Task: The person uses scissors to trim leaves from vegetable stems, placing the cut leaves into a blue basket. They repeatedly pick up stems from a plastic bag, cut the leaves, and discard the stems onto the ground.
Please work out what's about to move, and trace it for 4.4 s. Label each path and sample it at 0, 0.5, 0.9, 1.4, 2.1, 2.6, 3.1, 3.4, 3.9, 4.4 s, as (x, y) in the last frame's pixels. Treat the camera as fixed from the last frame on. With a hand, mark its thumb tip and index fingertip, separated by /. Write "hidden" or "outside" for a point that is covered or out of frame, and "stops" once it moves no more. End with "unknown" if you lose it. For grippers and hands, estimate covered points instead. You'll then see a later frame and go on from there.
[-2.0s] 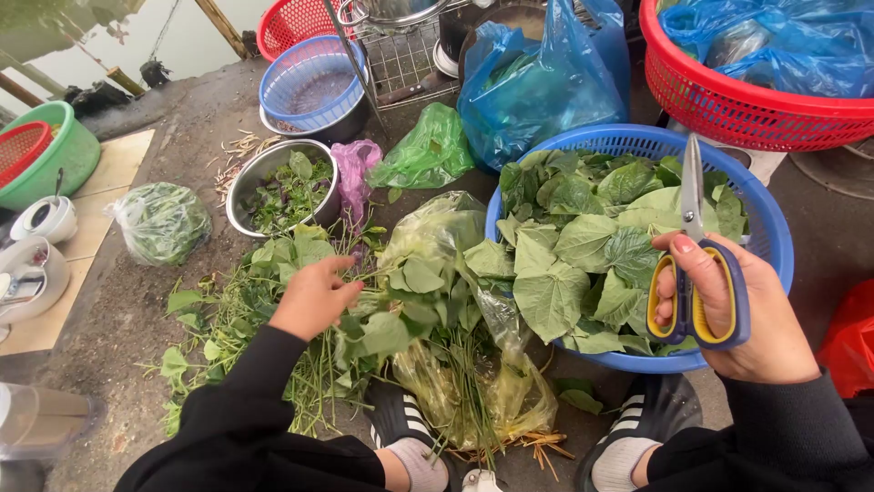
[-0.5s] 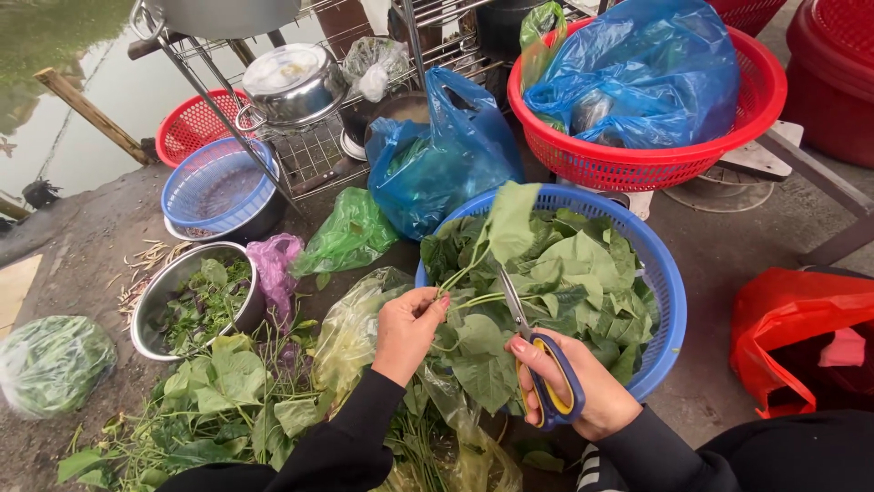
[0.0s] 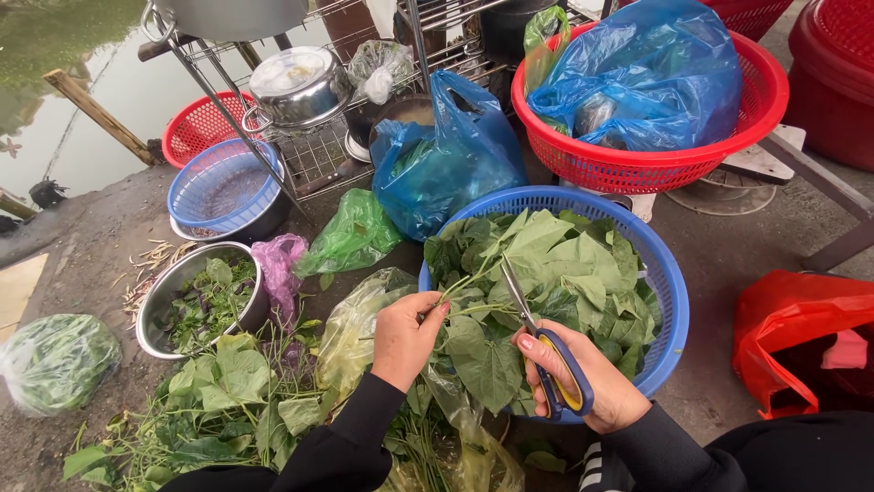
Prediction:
blue and yellow scissors: (537, 339) (547, 331) (540, 332) (563, 311) (504, 373) (505, 369) (516, 344) (521, 338) (531, 338) (536, 334)
leafy branched vegetable stem: (462, 294) (461, 289) (460, 295) (435, 291) (419, 277) (427, 285) (432, 279) (444, 289) (437, 283) (443, 288)
left hand: (444, 306)/(445, 302) (441, 305)/(444, 303) (442, 309)/(445, 303) (423, 295)/(428, 286) (405, 278)/(406, 277) (417, 282)/(421, 281) (422, 287)/(425, 290) (439, 299)/(439, 301) (430, 292)/(431, 295) (437, 297)/(439, 297)
right hand: (519, 337)/(518, 352) (526, 328)/(537, 350) (524, 329)/(528, 351) (548, 307)/(535, 322) (497, 373)/(489, 397) (482, 372)/(507, 390) (513, 340)/(489, 358) (526, 330)/(494, 351) (515, 331)/(507, 350) (515, 329)/(526, 350)

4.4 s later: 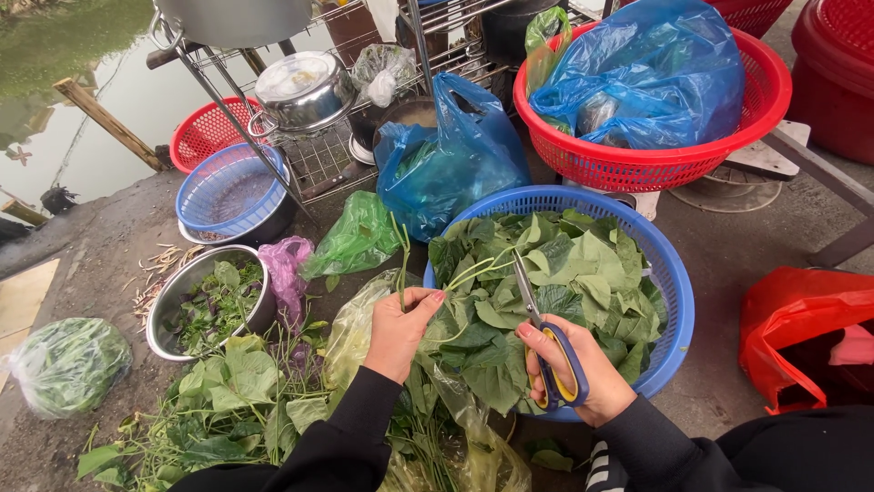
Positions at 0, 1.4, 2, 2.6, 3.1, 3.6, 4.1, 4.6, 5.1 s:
blue and yellow scissors: (539, 331) (524, 340) (527, 331) (535, 375) (517, 325) (504, 360) (509, 349) (513, 346) (541, 325)
long slender leafy vegetable stem: hidden hidden (415, 421) (341, 435) (291, 346) (418, 299) (444, 287) (448, 303) (444, 294)
left hand: (441, 296)/(444, 296) (416, 420)/(417, 432) (416, 458)/(415, 457) outside (116, 488)/(118, 473) (333, 347)/(337, 346) (349, 336)/(353, 336) (362, 346)/(364, 345) (358, 340)/(361, 341)
right hand: (519, 327)/(530, 347) (504, 340)/(506, 347) (504, 336)/(509, 340) (500, 364)/(529, 370) (496, 345)/(517, 343) (519, 349)/(480, 372) (522, 337)/(480, 363) (511, 345)/(486, 357) (524, 322)/(515, 334)

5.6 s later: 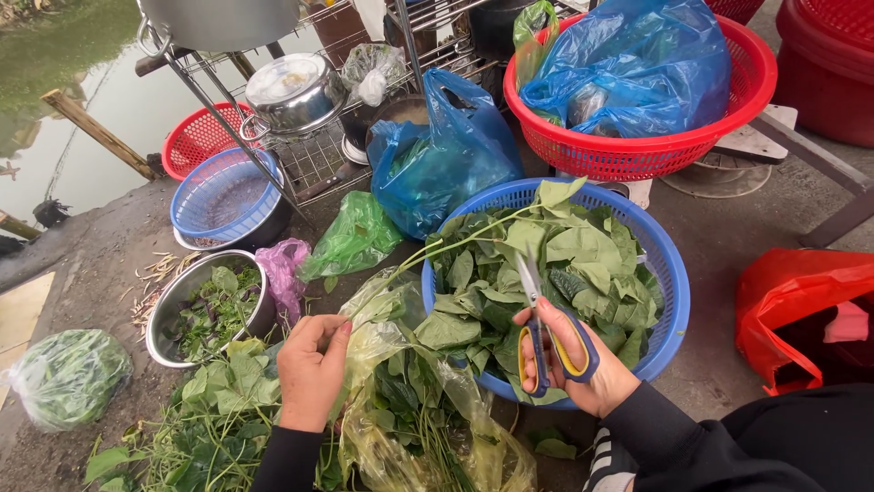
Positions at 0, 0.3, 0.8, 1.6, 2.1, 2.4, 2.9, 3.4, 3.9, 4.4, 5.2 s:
blue and yellow scissors: (541, 313) (535, 314) (538, 320) (551, 309) (541, 310) (548, 305) (559, 301) (546, 306) (555, 296) (548, 301) (557, 292)
long slender leafy vegetable stem: (444, 249) (445, 257) (441, 265) (441, 261) (420, 265) (423, 271) hidden hidden hidden hidden hidden
thick forked leafy vegetable stem: hidden hidden hidden hidden hidden hidden hidden hidden (422, 418) (334, 406) (361, 256)
left hand: (347, 327)/(349, 324) (343, 329)/(345, 326) (328, 334)/(331, 331) (319, 337)/(321, 335) (304, 339)/(308, 340) (304, 342)/(309, 339) (225, 369)/(223, 371) (347, 422)/(350, 424) (419, 427)/(423, 425) (278, 430)/(280, 430) (287, 330)/(288, 330)
right hand: (538, 298)/(516, 325) (530, 302)/(512, 331) (522, 311)/(519, 333) (533, 299)/(529, 323) (534, 311)/(516, 325) (536, 298)/(526, 318) (536, 290)/(539, 306) (531, 295)/(521, 310) (539, 290)/(531, 303) (530, 294)/(525, 308) (558, 291)/(528, 297)

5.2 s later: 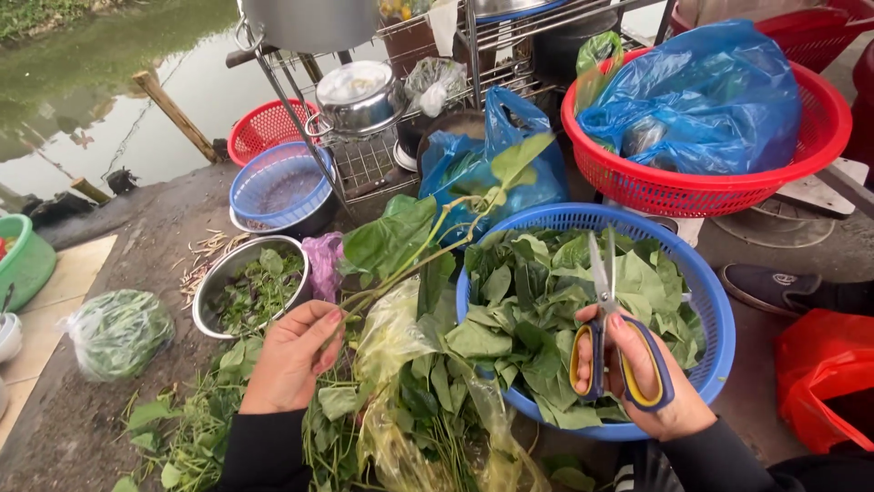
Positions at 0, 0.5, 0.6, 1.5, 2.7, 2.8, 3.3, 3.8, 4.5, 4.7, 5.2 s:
blue and yellow scissors: (608, 318) (590, 329) (586, 332) (559, 359) (580, 336) (580, 336) (576, 344) (551, 399) (606, 317) stops
thick forked leafy vegetable stem: (417, 257) (445, 268) (447, 269) (487, 298) (485, 282) (492, 288) (478, 275) (452, 290) (497, 326) (499, 329) (509, 353)
left hand: (339, 317)/(341, 317) (363, 320)/(364, 322) (360, 322)/(363, 323) (407, 338)/(409, 338) (412, 336)/(412, 334) (414, 340)/(416, 340) (403, 330)/(404, 333) (413, 322)/(410, 321) (407, 346)/(409, 342) (404, 355)/(404, 349) (409, 371)/(411, 369)
right hand: (611, 317)/(576, 320) (582, 325)/(563, 337) (580, 329)/(558, 343) (532, 387)/(561, 355) (548, 357)/(588, 337) (548, 354)/(588, 336) (555, 358)/(585, 359) (550, 434)/(534, 416) (604, 312)/(579, 329) (608, 310)/(573, 325) (617, 298)/(577, 320)

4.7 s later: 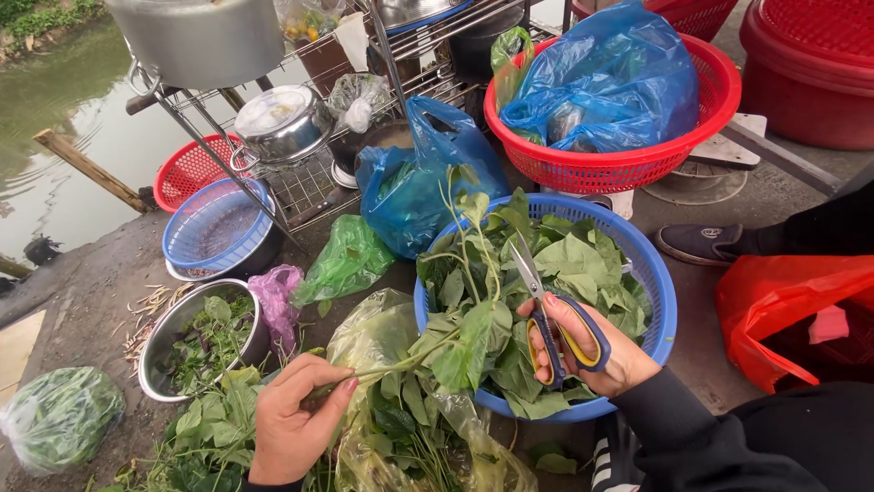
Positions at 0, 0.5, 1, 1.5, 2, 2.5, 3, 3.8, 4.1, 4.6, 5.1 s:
blue and yellow scissors: (542, 303) (546, 303) (556, 301) (567, 298) (546, 305) (553, 299) (539, 303) (510, 380) (527, 358) (541, 348) (536, 351)
thick forked leafy vegetable stem: (457, 332) (471, 354) (463, 348) (279, 374) (260, 474) stops
thin leafy vegetable sprig: hidden hidden hidden hidden hidden (423, 442) (399, 422) (422, 307) (461, 303) (448, 288) (458, 310)
left hand: (355, 382)/(355, 377) (363, 398)/(365, 395) (352, 396)/(354, 386) (190, 458)/(189, 465) (408, 449)/(411, 451) (440, 461)/(433, 458) (409, 454)/(406, 452) (413, 343)/(422, 330) (452, 329)/(462, 325) (443, 310)/(452, 301) (447, 331)/(461, 329)
right hand: (545, 298)/(519, 317) (552, 284)/(522, 312) (546, 287)/(531, 307) (561, 276)/(542, 298) (536, 287)/(523, 303) (543, 288)/(529, 302) (529, 290)/(514, 306) (515, 406)/(492, 396) (509, 367)/(508, 369) (518, 348)/(530, 362) (514, 350)/(534, 371)

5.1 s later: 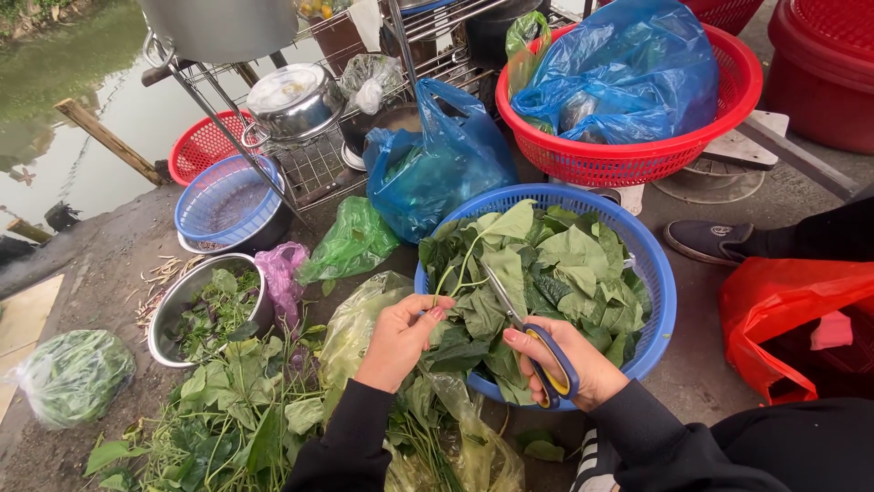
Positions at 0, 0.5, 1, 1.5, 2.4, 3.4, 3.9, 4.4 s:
blue and yellow scissors: (524, 333) (524, 327) (570, 292) (722, 251) (687, 235) (599, 268) (588, 272) (590, 283)
thin leafy vegetable sprig: (451, 290) (457, 313) hidden hidden hidden hidden hidden hidden
clump of cut green leaves: (460, 344) (460, 344) (460, 344) (456, 321) (479, 287) (443, 323) stops
left hand: (439, 310)/(453, 309) (438, 338)/(455, 338) (287, 386)/(291, 380) (467, 348)/(452, 309) (474, 336)/(480, 298) (441, 448)/(440, 443) (391, 418)/(391, 420) (415, 455)/(399, 435)
right hand: (503, 331)/(521, 352) (512, 320)/(504, 338) (552, 278)/(548, 294) (734, 231)/(689, 240) (699, 228)/(655, 236) (597, 261)/(575, 271) (582, 266)/(564, 274) (579, 276)/(563, 284)

